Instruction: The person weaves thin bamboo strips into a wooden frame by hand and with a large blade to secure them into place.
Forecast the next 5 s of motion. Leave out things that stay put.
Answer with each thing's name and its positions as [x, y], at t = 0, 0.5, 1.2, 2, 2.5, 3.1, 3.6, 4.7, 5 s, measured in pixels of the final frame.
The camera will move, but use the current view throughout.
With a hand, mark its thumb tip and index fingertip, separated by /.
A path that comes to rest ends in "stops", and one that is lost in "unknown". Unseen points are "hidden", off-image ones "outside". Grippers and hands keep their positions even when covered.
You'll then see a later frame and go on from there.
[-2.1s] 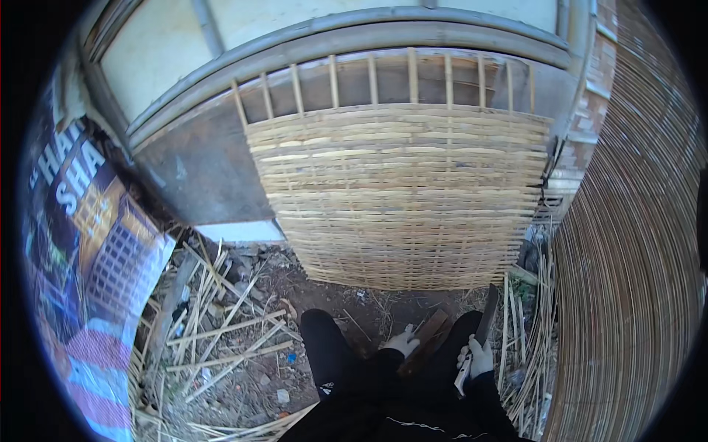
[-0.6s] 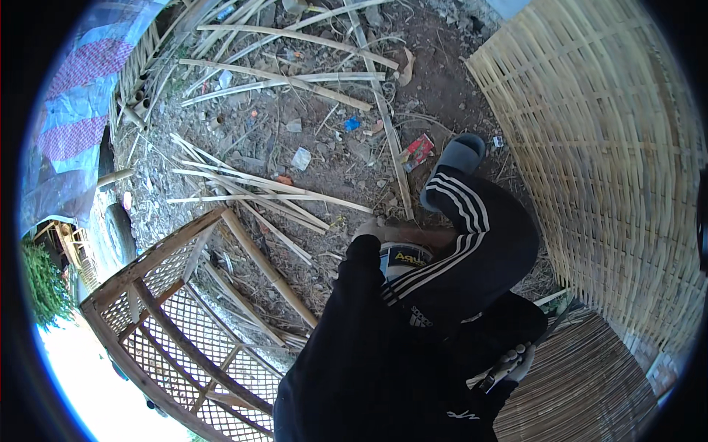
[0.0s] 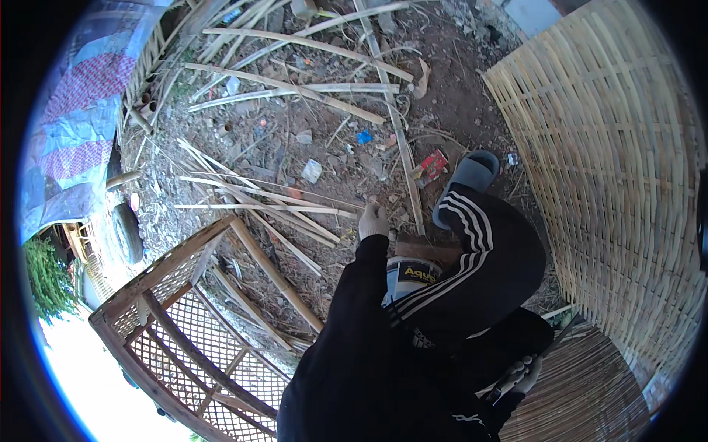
large machete blade: [538, 356] [537, 346] [528, 349] [528, 349] [529, 347] [528, 346] [525, 346] [525, 354] [533, 368]
long thin bamboo strip: [271, 207] [250, 207] [224, 96] [584, 198] hidden hidden hidden [677, 185] [641, 278]
left hand: [383, 209]/[378, 211] [334, 195]/[333, 196] [301, 143]/[316, 133] [517, 350]/[518, 341] [511, 308]/[507, 308] [508, 322]/[503, 325] [535, 326]/[540, 321] [453, 284]/[446, 277] [443, 298]/[439, 291]
right hand: [542, 359]/[537, 355] [537, 345]/[531, 342] [521, 349]/[518, 348] [517, 349]/[518, 346] [517, 348]/[519, 343] [516, 346]/[518, 342] [515, 346]/[516, 343] [506, 351]/[516, 350] [515, 367]/[519, 363]

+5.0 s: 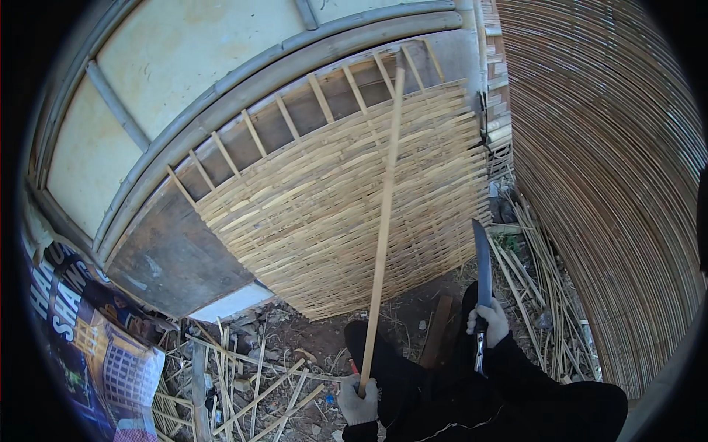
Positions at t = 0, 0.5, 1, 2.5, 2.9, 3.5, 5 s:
large machete blade: [483, 287] [462, 296] [456, 286] [413, 294] [409, 316] [413, 313] [438, 299]
long thin bamboo strip: [385, 221] [402, 253] [443, 283] [414, 269] [417, 273] [416, 275] [433, 281]
left hand: [370, 380]/[361, 382] [382, 398]/[373, 395] [393, 418]/[388, 412] [405, 354]/[411, 342] [405, 360]/[408, 349] [412, 359]/[418, 353] [427, 368]/[429, 360]
right hand: [479, 308]/[480, 304] [465, 307]/[449, 304] [443, 304]/[428, 296] [418, 319]/[424, 299] [419, 329]/[430, 314] [433, 313]/[430, 307] [460, 284]/[458, 278]

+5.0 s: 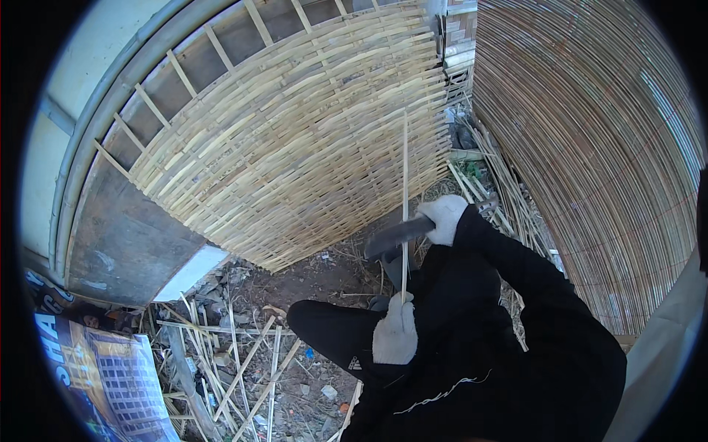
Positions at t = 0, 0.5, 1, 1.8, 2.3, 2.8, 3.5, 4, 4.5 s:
large machete blade: [409, 230] [477, 181] [469, 181] [489, 171] [480, 222] [459, 250] [486, 218] [530, 207] [536, 213]
long thin bamboo strip: [405, 210] [446, 213] [450, 225] [435, 241] [403, 208] [378, 204] [384, 269] [387, 239] [362, 148]
left hand: [411, 310]/[411, 300] [423, 307]/[424, 295] [424, 322]/[425, 313] [404, 331]/[405, 318] [376, 315]/[368, 303] [361, 309]/[353, 298] [375, 284]/[367, 274] [424, 233]/[414, 223] [287, 102]/[273, 84]
right hand: [432, 212]/[429, 205] [481, 192]/[483, 189] [474, 198]/[473, 197] [477, 182]/[479, 197] [468, 213]/[460, 227] [451, 260]/[443, 266] [483, 222]/[467, 223] [533, 198]/[524, 213] [546, 197]/[534, 197]

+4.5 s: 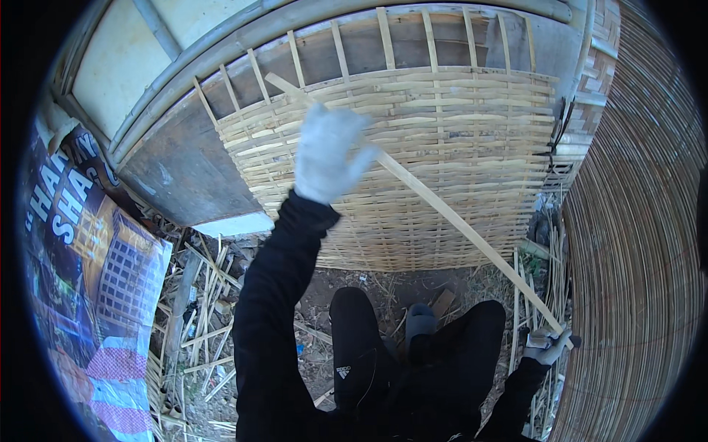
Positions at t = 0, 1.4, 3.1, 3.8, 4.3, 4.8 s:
large machete blade: [556, 340] [592, 253] hidden [629, 244] [552, 204] [514, 181]
long thin bamboo strip: [437, 204] [399, 122] outside [351, 75] [316, 110] [296, 145]
woven bamboo panel: [393, 164] [393, 164] [393, 164] [385, 166] [382, 179] [381, 193]
left hand: [379, 148]/[372, 125] [295, 109]/[283, 106] [249, 113]/[248, 127] [252, 114]/[249, 126] [242, 131]/[236, 146] [240, 149]/[229, 163]
right hand: [573, 330]/[564, 325] [620, 234]/[610, 218] unknown

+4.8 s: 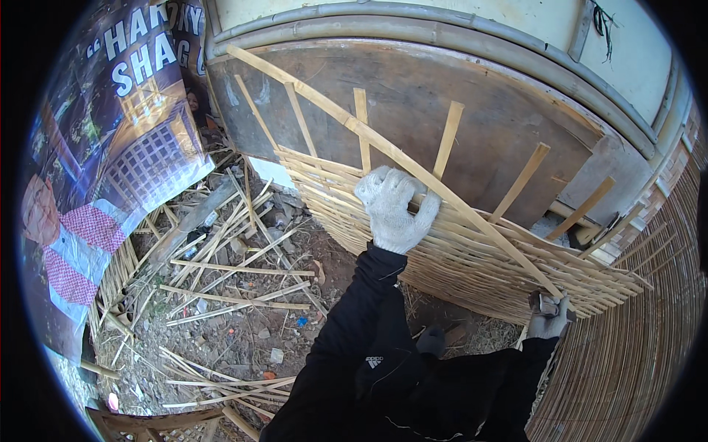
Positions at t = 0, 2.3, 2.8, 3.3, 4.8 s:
large machete blade: [551, 306] [670, 146] [679, 121] [699, 245] [678, 256]
long thin bamboo strip: [415, 169] [491, 80] [492, 39] [553, 67] [526, 82]
woven bamboo panel: [442, 241] [443, 229] [440, 223] [455, 219] [451, 222]
left hand: [433, 191]/[418, 197] [437, 170]/[424, 180] [434, 160]/[421, 171] [452, 141]/[437, 150] [453, 158]/[437, 170]
right hand: [568, 298]/[563, 290] [684, 128]/[677, 124] [422, 326]/[421, 329] unknown

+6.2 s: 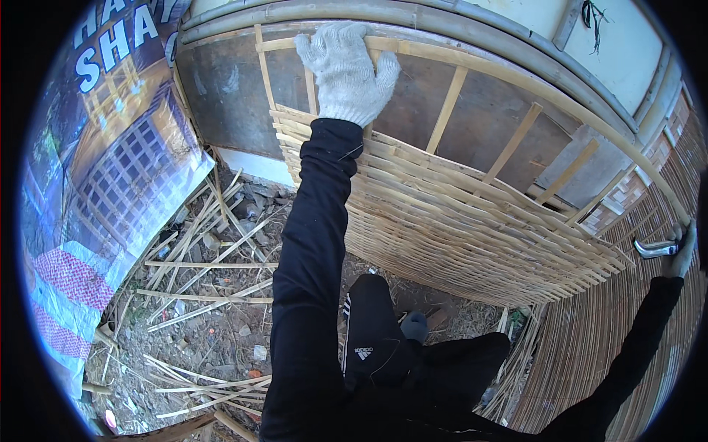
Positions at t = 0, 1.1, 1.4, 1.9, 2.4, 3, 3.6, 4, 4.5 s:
large machete blade: [664, 248] [660, 150] [656, 146] [643, 138] [679, 161] [693, 161] [625, 104] [633, 88] [621, 98]
long thin bamboo strip: [498, 70] [466, 70] [467, 69] [449, 83] [480, 63] [502, 67] [500, 74] [474, 61] [458, 63]
left hand: [385, 54]/[363, 31] [364, 66]/[347, 36] [354, 68]/[339, 38] [338, 78]/[322, 47] [362, 52]/[348, 29] [373, 52]/[361, 29] [369, 56]/[356, 33] [439, 98]/[415, 75] [440, 58]/[452, 84]
right hand: [690, 222]/[684, 223] [653, 136]/[651, 153] [650, 134]/[646, 152] [636, 125]/[633, 141] [669, 147]/[666, 161] [687, 177]/[687, 199] [636, 159]/[641, 147] [641, 146]/[645, 140] [637, 153]/[640, 147]

